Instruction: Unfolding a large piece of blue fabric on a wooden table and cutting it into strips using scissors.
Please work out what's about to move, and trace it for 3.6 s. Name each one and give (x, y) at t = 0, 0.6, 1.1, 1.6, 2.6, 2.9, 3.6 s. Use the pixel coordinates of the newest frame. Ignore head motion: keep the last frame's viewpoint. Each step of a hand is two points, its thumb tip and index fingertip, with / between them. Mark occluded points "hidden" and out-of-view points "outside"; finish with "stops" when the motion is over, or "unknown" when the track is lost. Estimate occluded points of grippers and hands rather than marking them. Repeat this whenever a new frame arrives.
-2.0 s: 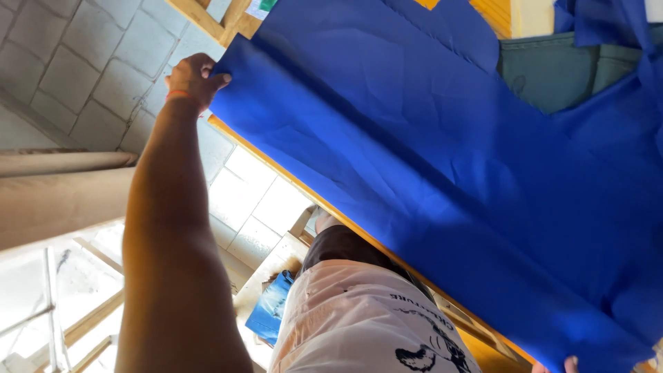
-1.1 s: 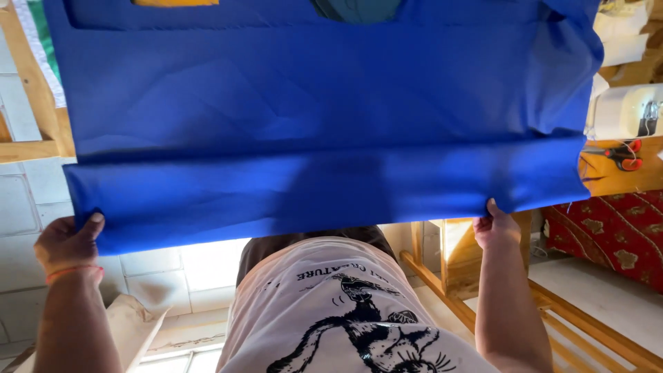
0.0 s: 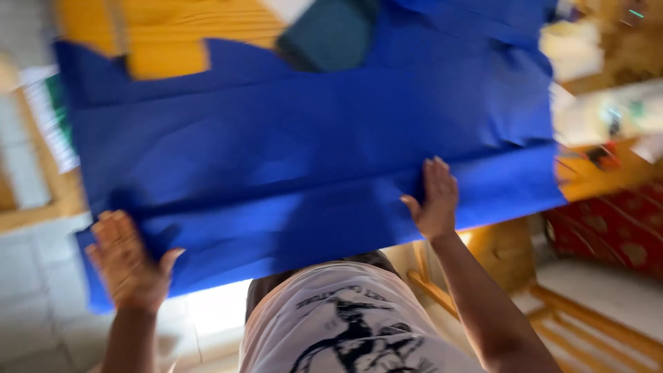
large blue fabric: (321, 155) (358, 148) (370, 134) (371, 136) (356, 144) stops
left hand: (186, 247)/(127, 212) (333, 164)/(305, 123) (431, 147)/(441, 104) (426, 150)/(437, 105) (624, 154)/(609, 131) (615, 165)/(604, 140) (508, 175)/(521, 170)
right hand: (405, 194)/(433, 163) (521, 101)/(523, 94) (542, 47)/(543, 31) (579, 37)/(579, 35) (548, 93)/(545, 85) (545, 128)/(542, 124) (628, 178)/(624, 148)

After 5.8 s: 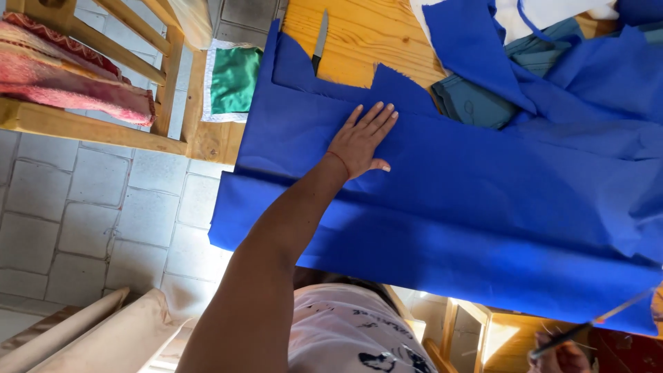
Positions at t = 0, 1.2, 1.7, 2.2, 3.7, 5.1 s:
large blue fabric: (445, 197) (445, 197) (445, 197) (445, 197) (445, 197) (293, 196)
scissors with black and red handles: (585, 326) (275, 310) (239, 285) (259, 239) (207, 59) (207, 16)
black-handled knife: (319, 47) (319, 47) (319, 47) (319, 47) outside outside
wooden chair with slatted back: (161, 93) (159, 81) (121, 86) (88, 90) hidden hidden
left hand: (389, 168)/(396, 115) (120, 1)/(102, 2) unknown
right hand: (532, 325)/(538, 329) (250, 319)/(265, 325) (219, 310)/(234, 312) (242, 268)/(259, 272) (163, 78)/(171, 97) (187, 39)/(187, 51)

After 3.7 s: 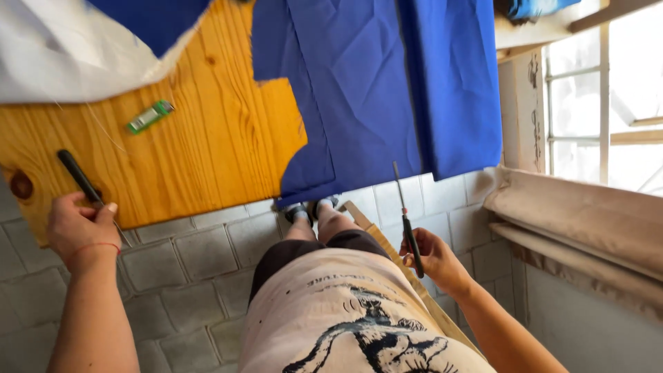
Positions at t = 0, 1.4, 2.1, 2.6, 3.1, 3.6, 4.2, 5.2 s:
large blue fabric: (378, 88) (391, 133) (388, 133) (388, 120) (381, 96) (389, 118) (391, 123) (391, 124)
scissors with black and red handles: (406, 221) (354, 236) (348, 219) (348, 217) (348, 218) (349, 218) (349, 219) (347, 213)
left hand: (109, 206)/(84, 199) (332, 186)/(331, 201) (331, 187)/(332, 193) (335, 186)/(336, 194) stops
right hand: (404, 257)/(406, 246) (351, 259)/(351, 257) (342, 241)/(344, 242) (343, 240)/(345, 244) (341, 238)/(344, 243) (348, 239)/(345, 243) (345, 240)/(345, 245) (342, 234)/(344, 241)

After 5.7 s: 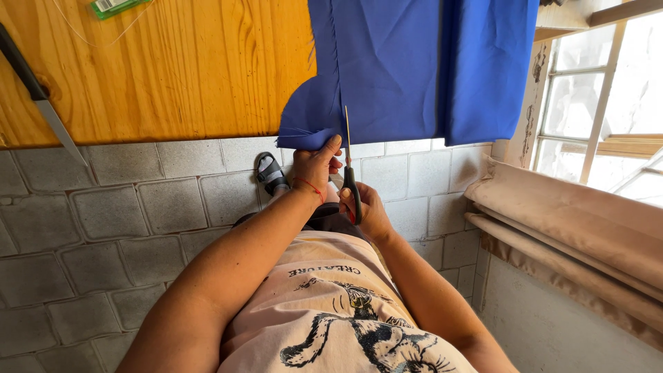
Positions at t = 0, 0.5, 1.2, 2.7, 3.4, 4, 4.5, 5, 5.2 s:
large blue fabric: (414, 68) (413, 67) (413, 64) (416, 52) (417, 47) (418, 44) stops
scissors with black and red handles: (348, 165) (347, 157) (348, 147) (350, 119) (349, 103) (349, 92) (349, 83) (350, 77) (350, 76)
right hand: (337, 186)/(340, 196) (338, 178)/(340, 189) (338, 168)/(341, 181) (342, 139)/(347, 160) (344, 120)/(347, 145) (343, 110)/(348, 135) (345, 98)/(347, 129) (344, 94)/(347, 123) (346, 93)/(350, 123)

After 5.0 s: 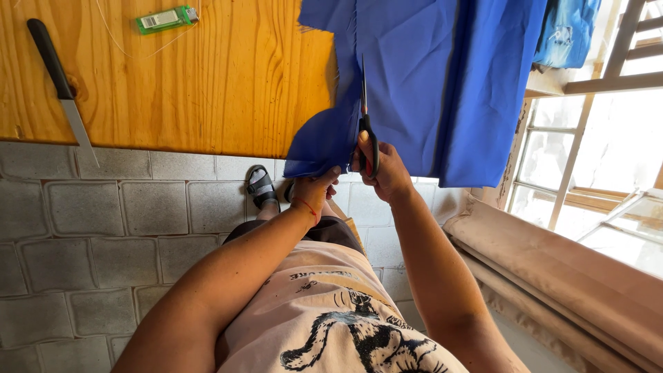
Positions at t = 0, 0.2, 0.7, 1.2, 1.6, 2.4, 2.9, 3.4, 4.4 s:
large blue fabric: (427, 90) (427, 90) (428, 85) (427, 82) (428, 78) (426, 74) (427, 73) stops
scissors with black and red handles: (365, 115) (364, 114) (365, 106) (366, 98) (368, 86) (369, 71) (368, 63) (371, 55) (372, 41)
right hand: (358, 130)/(356, 155) (360, 129)/(358, 155) (359, 122)/(358, 148) (360, 113)/(358, 141) (361, 101)/(358, 129) (362, 86)/(360, 118) (362, 77)/(359, 110) (363, 67)/(361, 102) (366, 51)/(363, 87)

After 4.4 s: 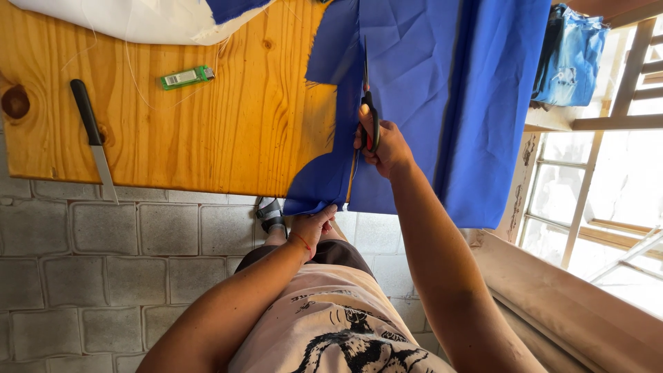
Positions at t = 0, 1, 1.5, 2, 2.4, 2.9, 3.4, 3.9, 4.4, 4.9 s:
large blue fabric: (427, 110) (427, 107) (428, 107) (428, 105) (428, 103) (429, 103) (427, 100) (454, 121) stops
scissors with black and red handles: (367, 93) (366, 80) (368, 75) (367, 70) (367, 65) (368, 60) (369, 85) (375, 197) (315, 199) (367, 190)
left hand: (334, 209)/(331, 215) (334, 209)/(331, 217) (334, 209)/(331, 218) (334, 208)/(331, 218) (334, 209)/(330, 218) (334, 208)/(331, 218) (335, 207)/(332, 218) (271, 156)/(241, 117) (311, 189)/(317, 176) (377, 175)/(392, 172)
right hand: (360, 103)/(359, 133) (359, 92)/(359, 123) (361, 85)/(360, 118) (362, 80)/(360, 115) (361, 74)/(358, 110) (363, 68)/(359, 105) (377, 97)/(356, 127) (372, 236)/(370, 228) (394, 258)/(389, 250) (362, 231)/(359, 222)

